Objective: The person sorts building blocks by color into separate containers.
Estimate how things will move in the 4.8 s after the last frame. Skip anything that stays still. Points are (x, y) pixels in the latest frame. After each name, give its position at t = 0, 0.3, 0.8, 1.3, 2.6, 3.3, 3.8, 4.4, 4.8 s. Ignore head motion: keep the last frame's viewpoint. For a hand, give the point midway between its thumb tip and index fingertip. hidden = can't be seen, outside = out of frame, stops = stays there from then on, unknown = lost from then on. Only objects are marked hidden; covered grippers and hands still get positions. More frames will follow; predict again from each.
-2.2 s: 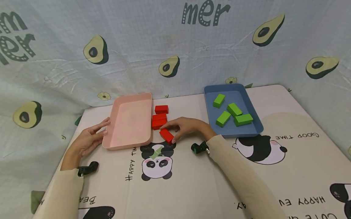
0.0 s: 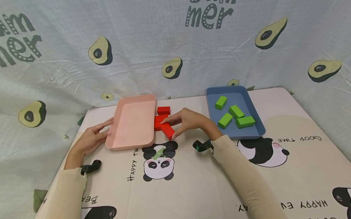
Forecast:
red rectangular block: (168, 131) (166, 130) (163, 127) (161, 127) (152, 123) (146, 126) (141, 126) (139, 126) (138, 126)
right hand: (165, 131) (163, 130) (160, 128) (158, 127) (149, 124) (143, 126) (138, 126) (135, 126) (134, 125)

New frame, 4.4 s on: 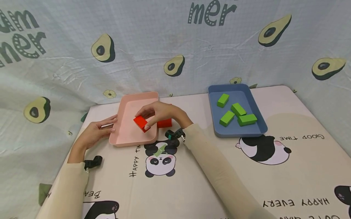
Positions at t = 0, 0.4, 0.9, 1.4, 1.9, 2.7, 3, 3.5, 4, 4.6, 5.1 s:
red rectangular block: (141, 123) (140, 123) (138, 123) (138, 124) (141, 130) stops
red rectangular block: (165, 123) (165, 123) (165, 123) (165, 123) (165, 123) (165, 123) (165, 123) (165, 124) (169, 129) (171, 131) (171, 131)
right hand: (138, 123) (136, 123) (135, 123) (135, 125) (134, 125) (151, 117) (161, 120) (169, 127) (168, 129) (168, 131) (169, 131)

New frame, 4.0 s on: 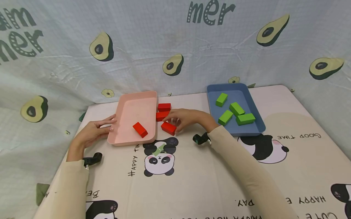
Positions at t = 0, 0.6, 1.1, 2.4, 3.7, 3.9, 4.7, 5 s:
right hand: (167, 128) (167, 130) (167, 131) (166, 127) (162, 129) (162, 128) (161, 126) (160, 126)

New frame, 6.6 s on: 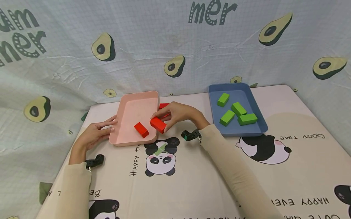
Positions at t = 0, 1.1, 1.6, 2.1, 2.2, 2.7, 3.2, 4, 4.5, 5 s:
red rectangular block: (159, 125) (149, 120) (147, 115) (143, 112) (142, 113) (141, 114) (143, 115) (142, 115) (148, 118) (148, 118)
right hand: (156, 125) (146, 120) (144, 115) (140, 113) (139, 114) (138, 114) (139, 115) (139, 116) (139, 112) (150, 114)

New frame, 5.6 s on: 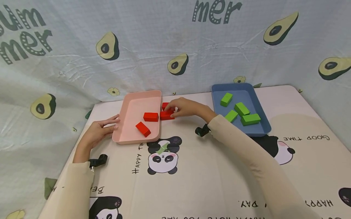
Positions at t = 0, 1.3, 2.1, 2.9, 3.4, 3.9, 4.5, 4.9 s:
red rectangular block: (167, 115) (169, 123) (170, 121) (172, 119) stops
right hand: (166, 115) (167, 123) (165, 122) (168, 120) stops

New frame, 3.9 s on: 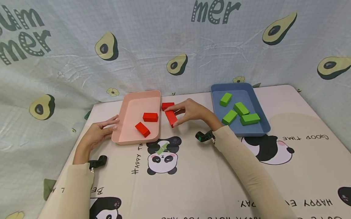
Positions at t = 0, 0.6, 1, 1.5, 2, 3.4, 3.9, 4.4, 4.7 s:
red rectangular block: (171, 118) (171, 118) (170, 118) (170, 119) (167, 119) (163, 120) (161, 120) (160, 120) (157, 121)
right hand: (167, 119) (167, 118) (166, 118) (165, 119) (163, 120) (158, 121) (157, 121) (156, 121) (153, 122)

